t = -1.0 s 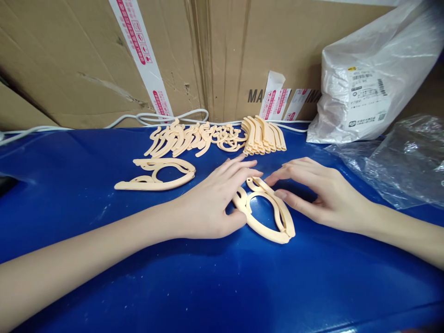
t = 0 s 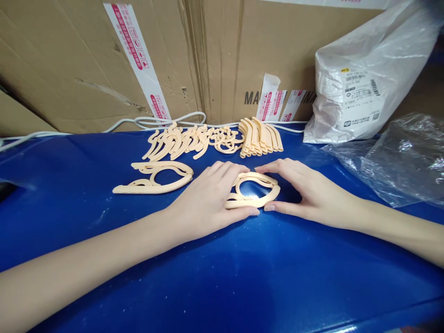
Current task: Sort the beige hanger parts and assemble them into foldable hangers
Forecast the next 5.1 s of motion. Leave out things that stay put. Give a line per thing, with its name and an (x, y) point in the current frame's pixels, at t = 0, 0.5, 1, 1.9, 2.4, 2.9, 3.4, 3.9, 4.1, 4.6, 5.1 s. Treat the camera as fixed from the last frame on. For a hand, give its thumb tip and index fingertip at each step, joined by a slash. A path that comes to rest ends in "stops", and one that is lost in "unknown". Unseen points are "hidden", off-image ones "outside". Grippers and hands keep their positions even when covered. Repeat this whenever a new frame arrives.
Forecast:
folded beige hanger: (246, 191) (200, 169) (154, 173) (158, 174) (154, 174) (154, 174) (154, 174) (152, 174) (153, 174) (153, 173) (149, 168)
left hand: (260, 212)/(251, 177) (212, 189)/(212, 146) (153, 183)/(164, 153) (155, 182)/(169, 155) (146, 189)/(149, 136) (126, 195)/(132, 152) (129, 182)/(136, 137) (132, 176)/(140, 140) (135, 176)/(141, 141) (134, 178)/(142, 141) (185, 179)/(197, 151)
right hand: (267, 211)/(257, 176) (283, 182)/(264, 172) (272, 203)/(256, 181) stops

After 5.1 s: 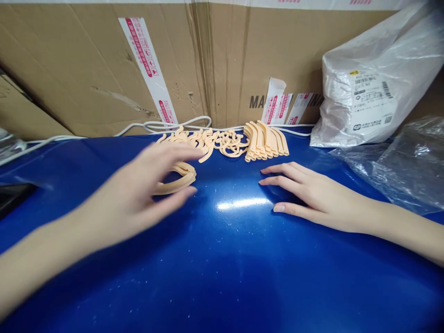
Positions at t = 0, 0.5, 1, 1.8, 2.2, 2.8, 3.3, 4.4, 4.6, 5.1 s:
long curved beige hanger arm: hidden hidden (281, 140) (291, 142) (290, 141) (288, 142) (287, 143) (248, 216) (247, 215) (247, 219)
long curved beige hanger arm: hidden hidden (276, 141) (276, 141) (276, 141) (276, 141) (283, 140) (245, 209) (244, 208) (244, 212)
left hand: (191, 186)/(203, 158) (241, 198)/(247, 177) (237, 198)/(244, 178) (238, 198)/(245, 179) (238, 198)/(245, 179) (238, 198)/(245, 180) (237, 198)/(244, 179) (231, 224)/(233, 208) (227, 217)/(231, 214) (224, 224)/(227, 220)
right hand: (275, 210)/(261, 187) (278, 163)/(274, 153) (279, 132)/(287, 130) (275, 134)/(290, 130) (275, 135)/(287, 130) (273, 138)/(283, 133) (277, 138)/(286, 129) (257, 217)/(257, 219) (250, 216)/(245, 210) (246, 226)/(239, 212)

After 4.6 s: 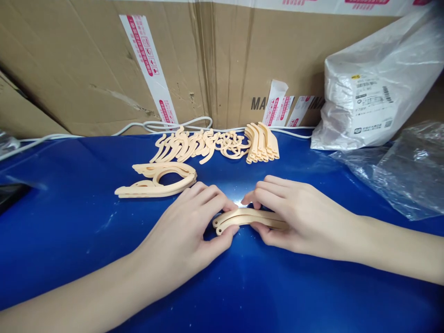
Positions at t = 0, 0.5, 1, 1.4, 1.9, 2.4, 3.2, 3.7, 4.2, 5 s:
beige hanger hook: hidden hidden hidden hidden (220, 138) (218, 135) (221, 187) (217, 184) (224, 185) (224, 185)
left hand: (233, 222)/(237, 220) (229, 229)/(233, 225) (230, 226)/(234, 222) (228, 227)/(233, 221) (228, 227)/(233, 221) (228, 227)/(234, 222) (223, 221)/(217, 222) (223, 222)/(216, 222) (165, 122)/(151, 131) (183, 136)/(165, 143)
right hand: (256, 222)/(251, 215) (253, 232)/(244, 217) (250, 171)/(250, 165) (231, 155)/(234, 155) (220, 146)/(221, 144) (224, 137)/(223, 138) (228, 195)/(232, 196) (221, 194)/(228, 195) (246, 192)/(250, 191) (262, 191)/(264, 195)

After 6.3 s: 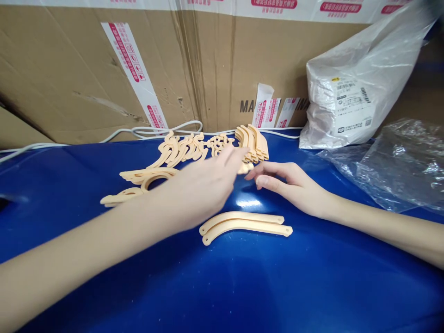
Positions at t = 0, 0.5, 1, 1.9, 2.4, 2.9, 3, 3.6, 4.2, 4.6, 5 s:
beige hanger hook: (210, 189) (210, 189) (210, 189) hidden hidden hidden hidden (218, 195) (201, 193) (210, 195) (248, 242)
pair of short beige hanger end pieces: (241, 167) (244, 177) (241, 174) (254, 178) (256, 178) (257, 178) (256, 178) (253, 181) (249, 185) (242, 189) (242, 189)
left hand: (222, 179)/(242, 155) (235, 185)/(254, 157) (237, 185)/(226, 195) (233, 182)/(240, 184) (240, 190)/(243, 186) (240, 192)/(240, 186) (239, 189)/(237, 184) (218, 197)/(215, 196) (195, 205)/(198, 203) (205, 223)/(213, 219) (233, 277)/(234, 267)
right hand: (253, 180)/(251, 187) (252, 188)/(264, 198) (257, 177)/(267, 189) (261, 175)/(258, 174) (261, 174)/(259, 174) (261, 174)/(259, 171) (261, 173)/(259, 169) (264, 168)/(261, 170) (256, 188)/(253, 191) (256, 195)/(241, 184) (248, 217)/(224, 192)

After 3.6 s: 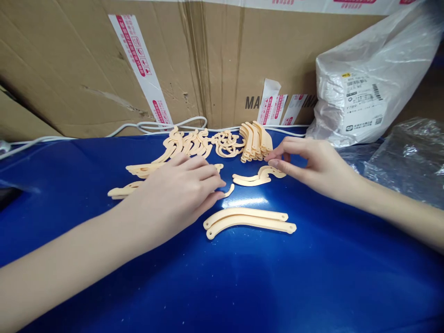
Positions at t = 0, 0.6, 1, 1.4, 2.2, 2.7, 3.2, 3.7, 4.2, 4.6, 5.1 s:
long curved beige hanger arm: (250, 221) (250, 221) (250, 221) (250, 221) (250, 221) (249, 223) (250, 225) (207, 192) (206, 188) (211, 190) (227, 189)
beige hanger hook: (223, 190) (206, 188) (216, 190) (253, 237) (245, 227) (263, 161) (264, 168) (261, 175) (260, 177) (260, 177) (264, 172)
pair of short beige hanger end pieces: (259, 177) (255, 180) (249, 184) stops
left hand: (224, 191)/(220, 190) (202, 198)/(204, 197) (212, 216)/(220, 212) (241, 268)/(241, 259) (235, 254)/(242, 245) (220, 223)/(218, 227) (224, 226)/(213, 232) (189, 175)/(192, 184) (217, 209)/(216, 196) (218, 218)/(215, 217) (210, 214)/(222, 213)
right hand: (271, 164)/(267, 166) (262, 183)/(259, 186) (263, 189)/(248, 179) (256, 210)/(232, 185) (257, 208)/(247, 206) (261, 180)/(267, 188) (256, 189)/(258, 194) (257, 194)/(257, 198) (254, 198)/(255, 201) (254, 199)/(254, 199) (257, 190)/(255, 192)

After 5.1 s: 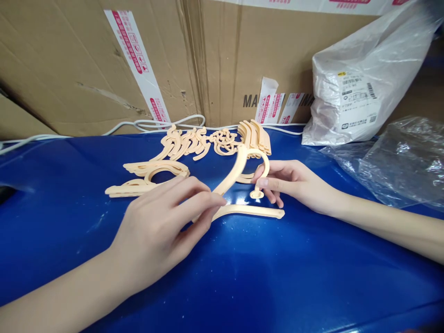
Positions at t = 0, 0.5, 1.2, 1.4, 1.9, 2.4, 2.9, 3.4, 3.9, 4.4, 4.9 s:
long curved beige hanger arm: (226, 183) (230, 189) (227, 191) (226, 190) (221, 194) (222, 202) (204, 188) (216, 201) (225, 207) stops
beige hanger hook: (262, 166) (271, 149) (271, 152) (271, 152) (263, 171) (259, 172) (259, 173) (265, 170) (271, 168) stops
left hand: (210, 207)/(221, 206) (210, 202)/(215, 203) (209, 200)/(211, 200) (208, 198)/(208, 198) (218, 202)/(218, 194) (220, 208)/(227, 202) (211, 201)/(211, 191) (216, 209)/(225, 200) (217, 216)/(233, 202) (220, 218)/(236, 205) (216, 218)/(232, 205)
right hand: (255, 183)/(254, 186) (264, 168)/(256, 157) (262, 174)/(249, 161) (263, 171)/(250, 161) (256, 193)/(240, 181) (255, 192)/(246, 180) (257, 184)/(253, 181) (260, 185)/(264, 175) (268, 181)/(259, 155) (268, 186)/(256, 163) (264, 184)/(255, 162)

